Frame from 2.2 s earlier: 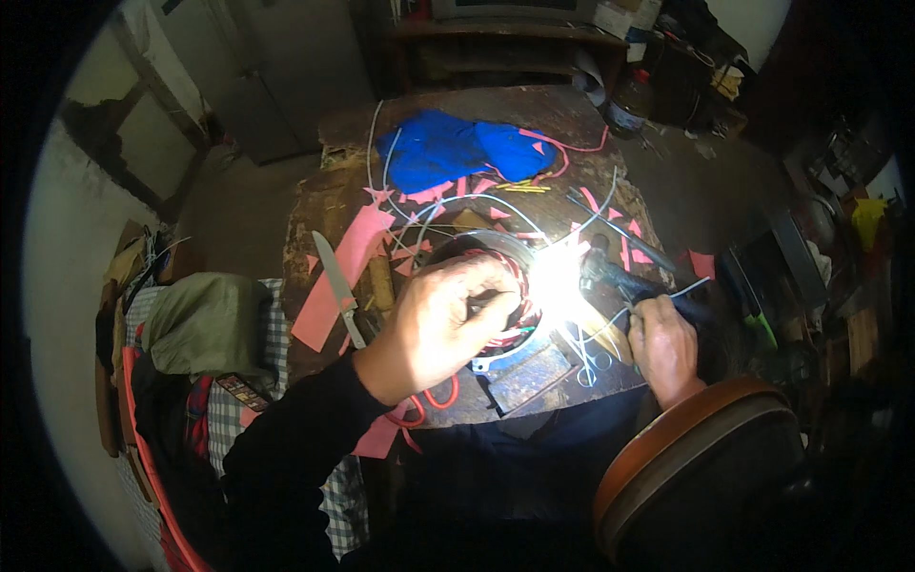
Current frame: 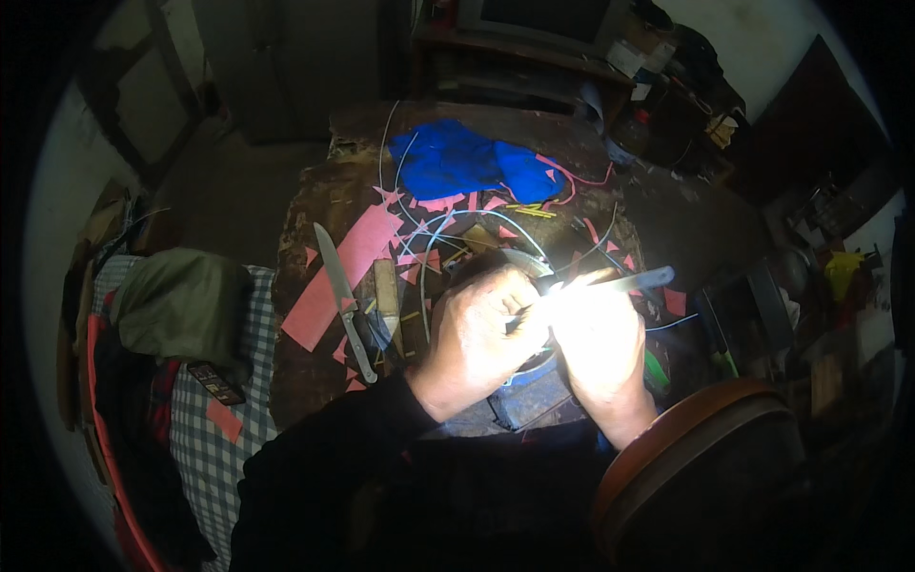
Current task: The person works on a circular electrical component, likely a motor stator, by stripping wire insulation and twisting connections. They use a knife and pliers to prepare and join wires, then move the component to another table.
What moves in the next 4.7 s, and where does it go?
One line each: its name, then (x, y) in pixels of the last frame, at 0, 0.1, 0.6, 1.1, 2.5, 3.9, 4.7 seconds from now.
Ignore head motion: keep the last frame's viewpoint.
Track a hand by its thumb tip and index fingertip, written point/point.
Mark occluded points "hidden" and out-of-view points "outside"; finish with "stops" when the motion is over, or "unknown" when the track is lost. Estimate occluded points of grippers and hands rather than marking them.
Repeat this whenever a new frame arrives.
thin steel scraper blade: (618, 285) (618, 277) (642, 261) hidden (640, 281) hidden hidden
left hand: (535, 310)/(530, 316) (535, 311)/(527, 317) (533, 312)/(526, 318) (534, 310)/(528, 313) (534, 314)/(528, 317) (530, 328)/(539, 318) (529, 332)/(530, 326)
right hand: (572, 289)/(581, 282) (571, 290)/(586, 282) (598, 272)/(600, 270) (562, 298)/(565, 292) (578, 299)/(588, 293) (568, 324)/(555, 309) (589, 341)/(595, 312)

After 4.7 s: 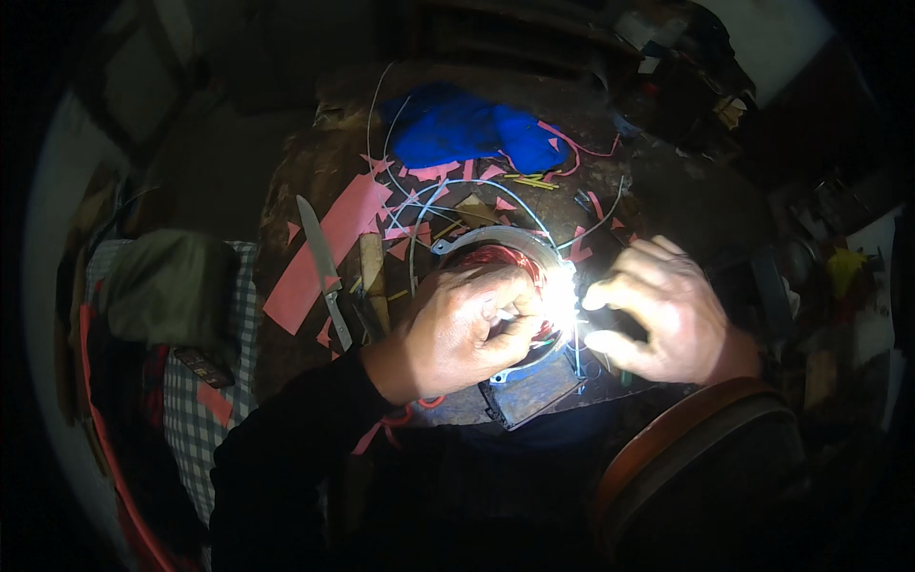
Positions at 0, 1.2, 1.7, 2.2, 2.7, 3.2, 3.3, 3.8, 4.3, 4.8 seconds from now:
right hand: (593, 334)/(602, 302) (579, 332)/(587, 310) (597, 324)/(599, 308) (580, 322)/(592, 315) (582, 335)/(586, 326) (618, 261)/(600, 313) (591, 285)/(575, 339) (569, 292)/(562, 351) (561, 299)/(548, 341) (587, 325)/(573, 304)

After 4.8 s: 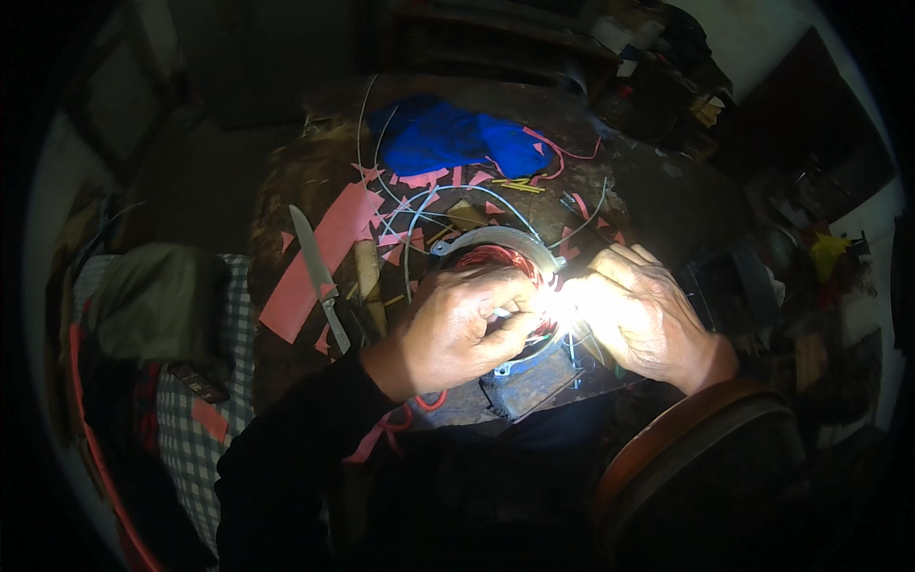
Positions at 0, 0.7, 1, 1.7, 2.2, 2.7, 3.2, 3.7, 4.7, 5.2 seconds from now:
left hand: (524, 319)/(533, 311) (525, 322)/(529, 317) (528, 322)/(530, 316) (520, 322)/(526, 319) (517, 318)/(522, 313) (522, 315)/(522, 312) (523, 313)/(524, 310) (520, 313)/(535, 294) (515, 306)/(529, 292) (505, 327)/(515, 314)
right hand: (582, 316)/(569, 296) (562, 333)/(568, 311) (585, 330)/(588, 308) (574, 327)/(572, 310) (585, 311)/(591, 294) (597, 264)/(578, 300) (577, 278)/(575, 331) (616, 272)/(608, 290) (609, 303)/(609, 293) (589, 314)/(586, 299)

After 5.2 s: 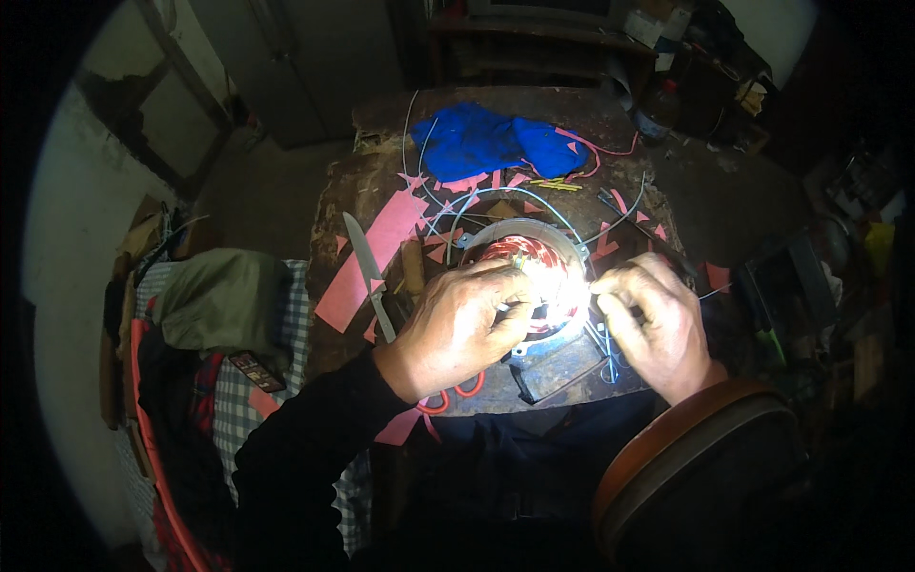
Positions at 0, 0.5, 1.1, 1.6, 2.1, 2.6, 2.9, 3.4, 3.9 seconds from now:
thin lead wire with stripped end: (526, 303) (553, 308) (567, 307) stops
left hand: (526, 311)/(535, 299) (547, 313)/(545, 302) (568, 313)/(556, 297) (571, 319)/(556, 302) stops
right hand: (610, 300)/(606, 285) (573, 313)/(569, 297) (579, 303)/(574, 301) (594, 311)/(581, 293) (575, 319)/(571, 305) (600, 323)/(580, 300) (584, 326)/(581, 308) (586, 325)/(572, 309) (596, 312)/(584, 291)

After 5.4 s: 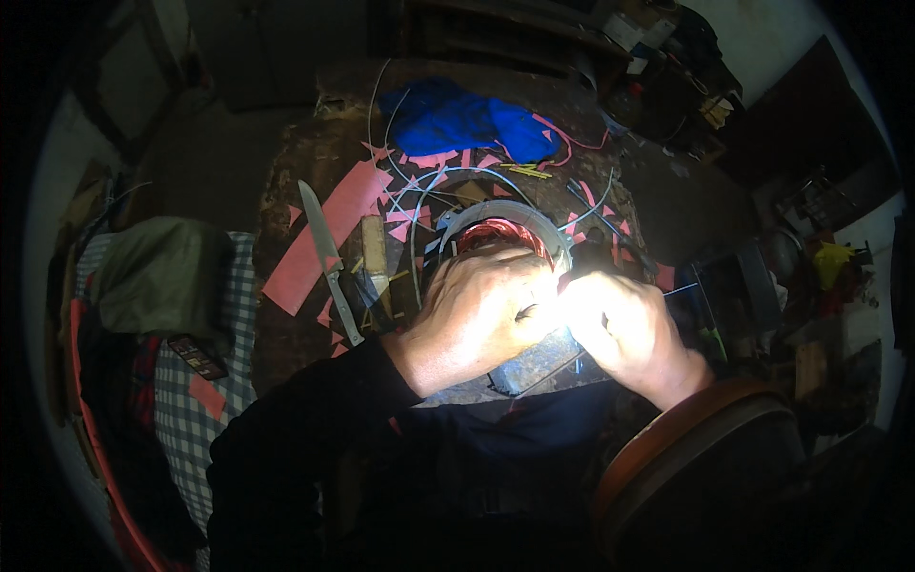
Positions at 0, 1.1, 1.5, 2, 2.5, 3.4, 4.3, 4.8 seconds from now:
green-handled pliers: hidden hidden hidden hidden (640, 326) (650, 323) (647, 305) (634, 313)
thin lead wire with stripped end: (549, 305) (548, 304) (530, 301) (524, 298) (539, 296) (542, 301) stops
left hand: (548, 310)/(538, 293) (539, 306)/(538, 297) (532, 309)/(537, 297) (524, 302)/(529, 297) (545, 304)/(549, 295) stops
right hand: (572, 312)/(561, 300) (580, 303)/(576, 285) (578, 326)/(575, 308) (605, 276)/(595, 275) (643, 345)/(650, 331) (681, 362)/(680, 324) (677, 332)/(678, 302) (682, 323)/(680, 303)

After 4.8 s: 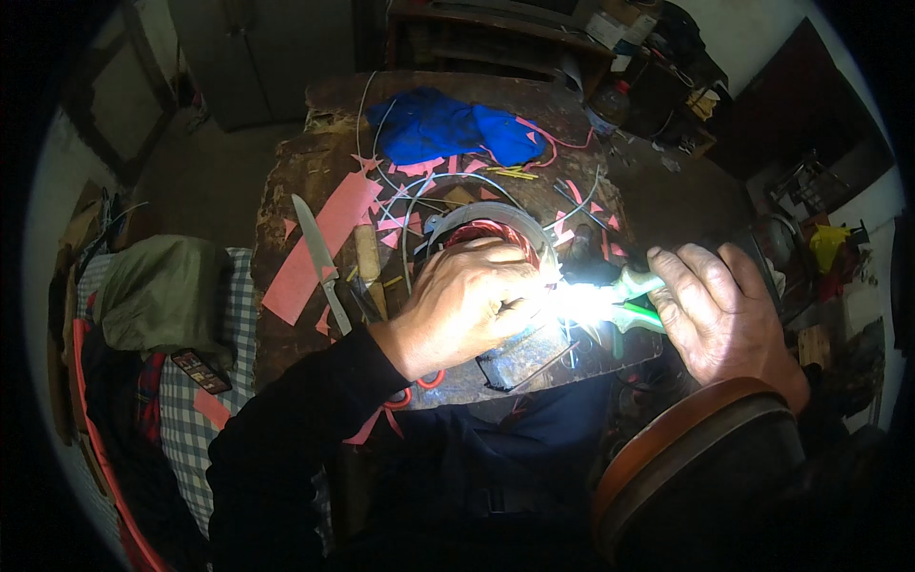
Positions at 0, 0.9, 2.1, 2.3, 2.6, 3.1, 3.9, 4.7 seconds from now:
green-handled pliers: (620, 303) (658, 332) (652, 324) stops
thin lead wire with stripped end: (529, 299) (525, 298) (534, 285) (536, 286) (520, 277) (518, 265) (529, 261) (531, 260)
left hand: (536, 306)/(530, 295) (525, 307)/(537, 288) (543, 305)/(523, 295) (541, 307)/(517, 302) (517, 301)/(487, 298) (513, 283)/(481, 288) (522, 275)/(513, 266) (507, 282)/(531, 262)
right hand: (670, 310)/(666, 291) (669, 364)/(680, 371) (600, 321)/(607, 307) (563, 308)/(568, 290) (531, 305)/(536, 289) (516, 298)/(528, 289) (541, 285)/(543, 265) (535, 280)/(535, 258)

